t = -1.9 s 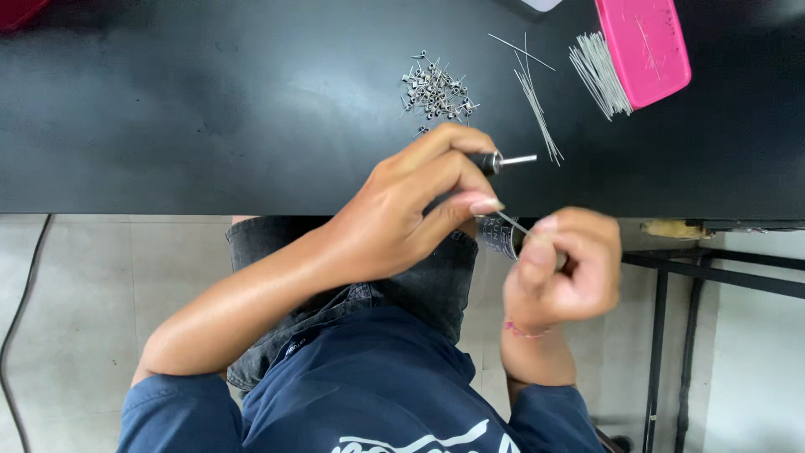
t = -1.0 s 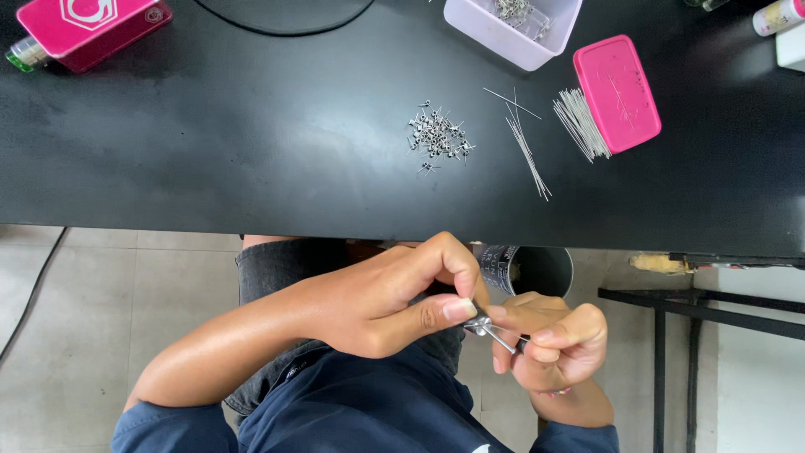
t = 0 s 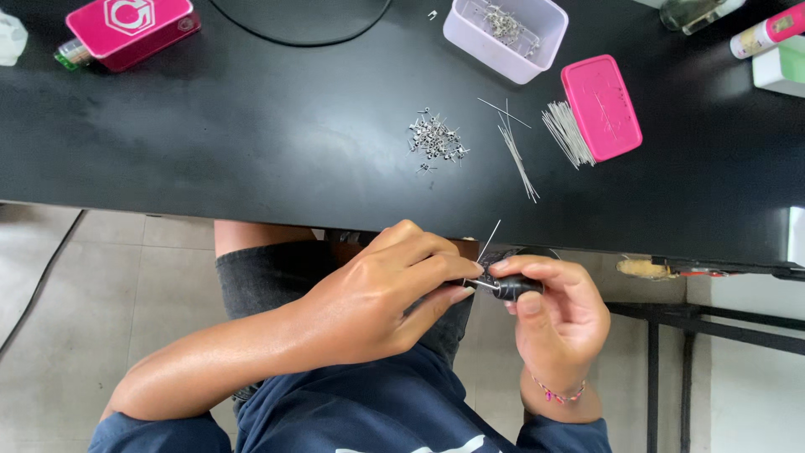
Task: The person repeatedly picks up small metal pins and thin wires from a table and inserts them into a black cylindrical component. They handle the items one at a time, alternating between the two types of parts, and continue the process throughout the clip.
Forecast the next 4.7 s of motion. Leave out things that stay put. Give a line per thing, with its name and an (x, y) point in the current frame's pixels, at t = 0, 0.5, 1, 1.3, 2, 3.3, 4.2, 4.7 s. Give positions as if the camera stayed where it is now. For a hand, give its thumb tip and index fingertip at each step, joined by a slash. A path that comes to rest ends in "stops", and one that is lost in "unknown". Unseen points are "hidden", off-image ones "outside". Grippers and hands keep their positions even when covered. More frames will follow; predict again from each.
black coiling tool with metal rod: (458, 281) (448, 293) (416, 268) (429, 256) (433, 260) (431, 271) (425, 268) (424, 267)
black cylindrical winding cap: (517, 288) (488, 295) (476, 285) (468, 276) (496, 302) (494, 315) (495, 312) (500, 305)
thin metal wire: (488, 242) (466, 242) (458, 318) (444, 308) hidden hidden hidden hidden
left hand: (462, 292)/(476, 273) (451, 300)/(472, 280) (444, 276)/(442, 267) (434, 242)/(440, 255) (475, 276)/(451, 286) (449, 266)/(453, 287) (445, 267)/(440, 295) (454, 267)/(455, 283)
right hand: (525, 294)/(527, 277) (473, 308)/(507, 286) (469, 244)/(485, 297) (469, 289)/(473, 271) (515, 280)/(498, 252) (497, 318)/(494, 277) (507, 294)/(515, 253) (491, 309)/(487, 259)

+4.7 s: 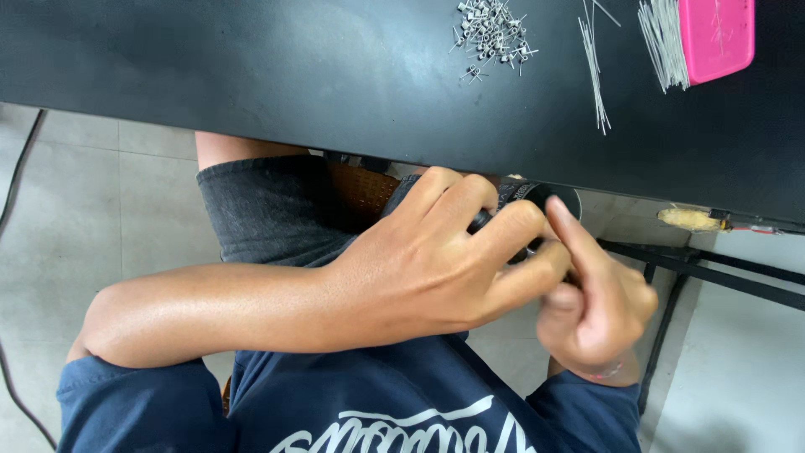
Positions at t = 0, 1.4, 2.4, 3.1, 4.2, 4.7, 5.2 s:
black coiling tool with metal rod: (479, 221) (491, 236) hidden (532, 50) (539, 291) (539, 304) (544, 289)
black cylindrical winding cap: (570, 277) (569, 280) hidden hidden (574, 303) (567, 319) (584, 294)
thin metal wire: hidden hidden hidden (599, 46) (580, 293) (566, 315) (579, 259)
left hand: (528, 227)/(523, 249) (559, 333)/(562, 291) unknown
right hand: (562, 283)/(554, 211) (613, 247)/(539, 192) (608, 83)/(612, 98) (608, 79)/(609, 94) (619, 303)/(622, 296) (575, 330)/(572, 330) (565, 271)/(587, 291)

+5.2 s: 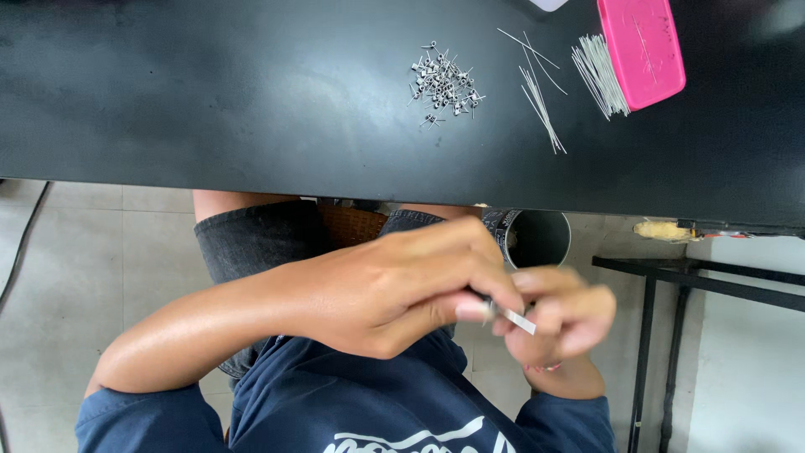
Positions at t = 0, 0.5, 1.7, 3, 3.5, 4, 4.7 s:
black coiling tool with metal rod: (485, 303) (486, 272) (478, 270) (458, 244) (456, 255) (446, 245) (450, 259)
black cylindrical winding cap: (541, 308) (554, 286) (533, 279) (525, 286) (530, 294) (525, 284) (532, 306)
thin metal wire: (522, 276) (527, 226) (523, 219) hidden (518, 323) hidden hidden
left hand: (476, 306)/(516, 307) (493, 281)/(509, 262) (482, 270)/(501, 265) (516, 270)/(479, 278) (496, 256)/(498, 266) (483, 251)/(474, 276) (480, 256)/(482, 282)
right hand: (529, 289)/(549, 306) (543, 300)/(585, 266) (518, 294)/(537, 265) (552, 268)/(540, 226) (533, 312)/(511, 241) (528, 293)/(543, 254) (542, 323)/(522, 242)

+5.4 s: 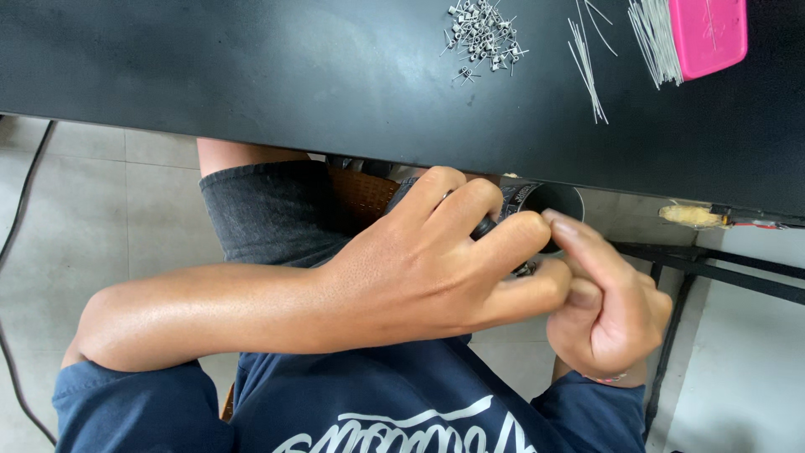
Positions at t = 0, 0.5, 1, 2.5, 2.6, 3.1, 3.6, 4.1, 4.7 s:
black coiling tool with metal rod: (484, 228) (478, 222) (474, 218) hidden hidden (524, 112) (518, 267) (518, 297) (524, 255)
black cylindrical winding cap: (565, 286) (562, 285) (554, 277) hidden hidden (594, 223) (576, 284) (562, 323) (566, 295)
thin metal wire: hidden hidden hidden hidden (584, 47) (545, 188) (573, 262) (574, 312) (570, 260)
left hand: (523, 228)/(531, 259) (516, 223)/(515, 253) (506, 221)/(497, 258) (469, 76)/outside (478, 65)/outside (528, 167)/(517, 169) (500, 248)/(501, 241) (506, 278)/(506, 266) (522, 267)/(565, 255)
right hand: (580, 280)/(569, 224) (577, 311)/(563, 207) (578, 269)/(592, 222) (586, 81)/(606, 77) (602, 76)/(603, 88) (566, 197)/(565, 202) (619, 272)/(599, 269) (586, 314)/(574, 315) (579, 222)/(579, 239)

